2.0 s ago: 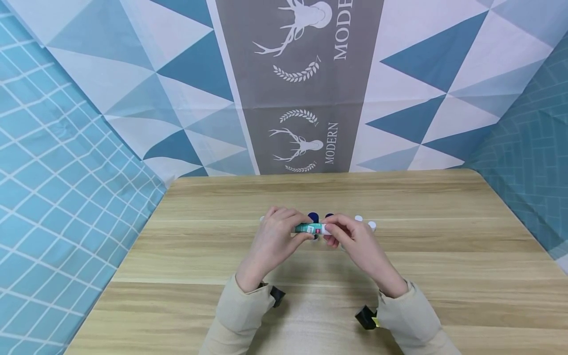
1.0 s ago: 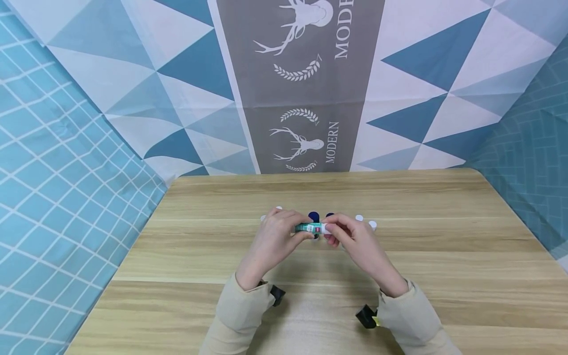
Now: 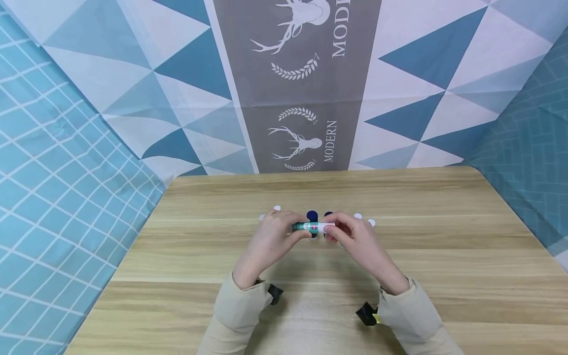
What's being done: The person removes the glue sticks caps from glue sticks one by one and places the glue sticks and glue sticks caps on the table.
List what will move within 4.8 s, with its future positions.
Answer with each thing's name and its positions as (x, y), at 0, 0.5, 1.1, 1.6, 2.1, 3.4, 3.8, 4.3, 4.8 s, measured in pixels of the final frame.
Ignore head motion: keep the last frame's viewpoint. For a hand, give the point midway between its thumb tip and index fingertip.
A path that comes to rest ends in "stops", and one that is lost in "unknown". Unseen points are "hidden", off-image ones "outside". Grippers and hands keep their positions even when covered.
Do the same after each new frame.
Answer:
small green glue stick: (307, 227) (307, 226) (299, 220) (286, 211) (269, 205) (247, 215) (249, 220) (248, 228) (253, 230)
white glue stick cap: (328, 228) (330, 227) (336, 224) (348, 217) (360, 208) (383, 203) (383, 209) (388, 214) (388, 214)
left hand: (306, 232) (305, 231) (297, 223) (283, 213) (267, 206) (243, 218) (243, 223) (241, 228) (244, 230)
right hand: (318, 227) (319, 229) (325, 225) (339, 216) (349, 208) (376, 202) (377, 209) (381, 213) (384, 215)

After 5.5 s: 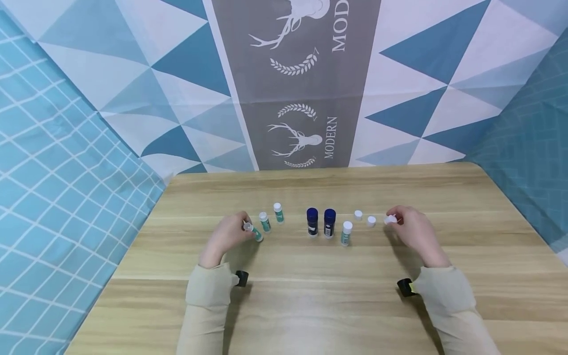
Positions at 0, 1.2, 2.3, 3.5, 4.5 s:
left hand: (246, 232) (248, 235) (245, 222) (281, 217) (309, 237)
right hand: (386, 220) (385, 227) (386, 217) (351, 218) (338, 229)

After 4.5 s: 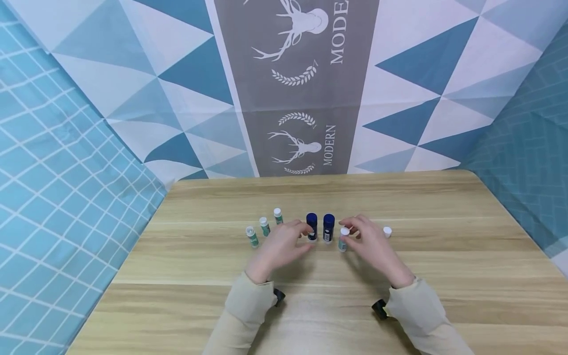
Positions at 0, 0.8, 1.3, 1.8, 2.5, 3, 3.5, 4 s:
small green glue stick: (343, 244) (338, 247) (325, 245) (320, 245) (319, 244) (318, 242) (303, 231) (294, 227)
white glue stick cap: (344, 233) (340, 236) (334, 238) (332, 241) (332, 240) (335, 239) (343, 234) (355, 223)
left hand: (308, 240) (317, 248) (322, 250) (319, 247) (317, 247) (310, 245) (298, 234) (290, 229)
right hand: (337, 232) (332, 237) (328, 240) (325, 242) (324, 243) (327, 242) (334, 236) (348, 224)

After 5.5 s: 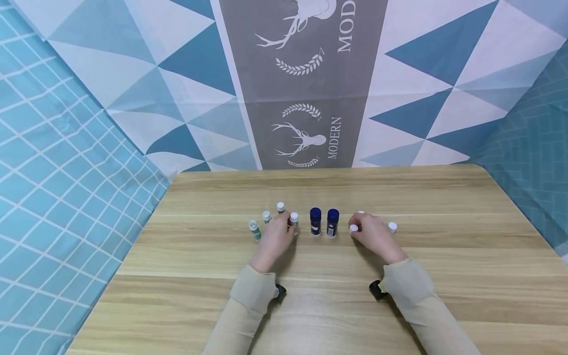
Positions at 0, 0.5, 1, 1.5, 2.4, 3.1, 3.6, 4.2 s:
large dark blue glue stick: (332, 228) (332, 228) (332, 228) (332, 228) (332, 228) (329, 238) (320, 233) (318, 229)
left hand: (289, 227) (286, 227) (284, 227) (283, 223) (305, 220) (314, 229) (320, 233) (320, 229)
right hand: (348, 230) (348, 229) (348, 229) (347, 226) (325, 217) (325, 225) stops

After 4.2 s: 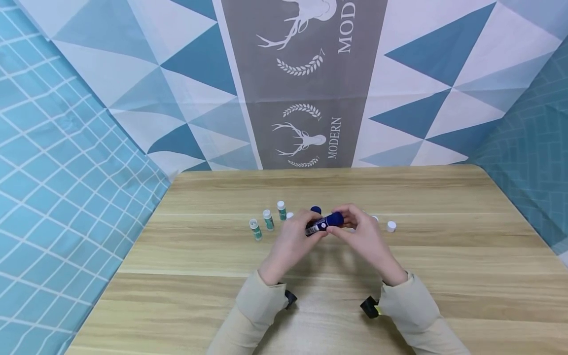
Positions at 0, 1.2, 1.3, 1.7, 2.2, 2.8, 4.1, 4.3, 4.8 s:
large dark blue glue stick: (318, 227) (317, 223) (317, 224) (317, 224) (317, 225) (317, 225) (290, 214) (287, 217) (282, 227)
dark blue glue stick cap: (335, 219) (334, 221) (334, 221) (336, 223) (338, 223) (341, 222) (367, 215) (368, 217) (371, 224)
left hand: (320, 227) (317, 224) (317, 224) (317, 226) (316, 227) (314, 227) (287, 218) (283, 220) (279, 229)
right hand: (325, 221) (323, 224) (323, 224) (324, 225) (325, 225) (328, 224) (357, 215) (360, 218) (362, 225)

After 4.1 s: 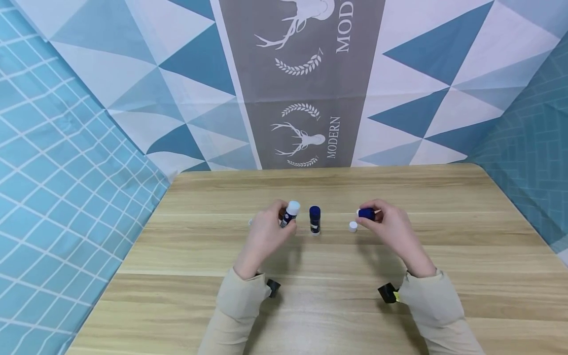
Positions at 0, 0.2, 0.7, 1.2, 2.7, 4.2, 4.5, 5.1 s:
large dark blue glue stick: (289, 214) (286, 217) (282, 227) (283, 233) (276, 234) stops
dark blue glue stick cap: (367, 214) (368, 217) (370, 223) (368, 231) (368, 238) (372, 236) stops
left hand: (286, 217) (282, 220) (278, 229) (277, 230) (269, 233) stops
right hand: (356, 215) (359, 217) (361, 224) (364, 231) (362, 240) (365, 239) stops

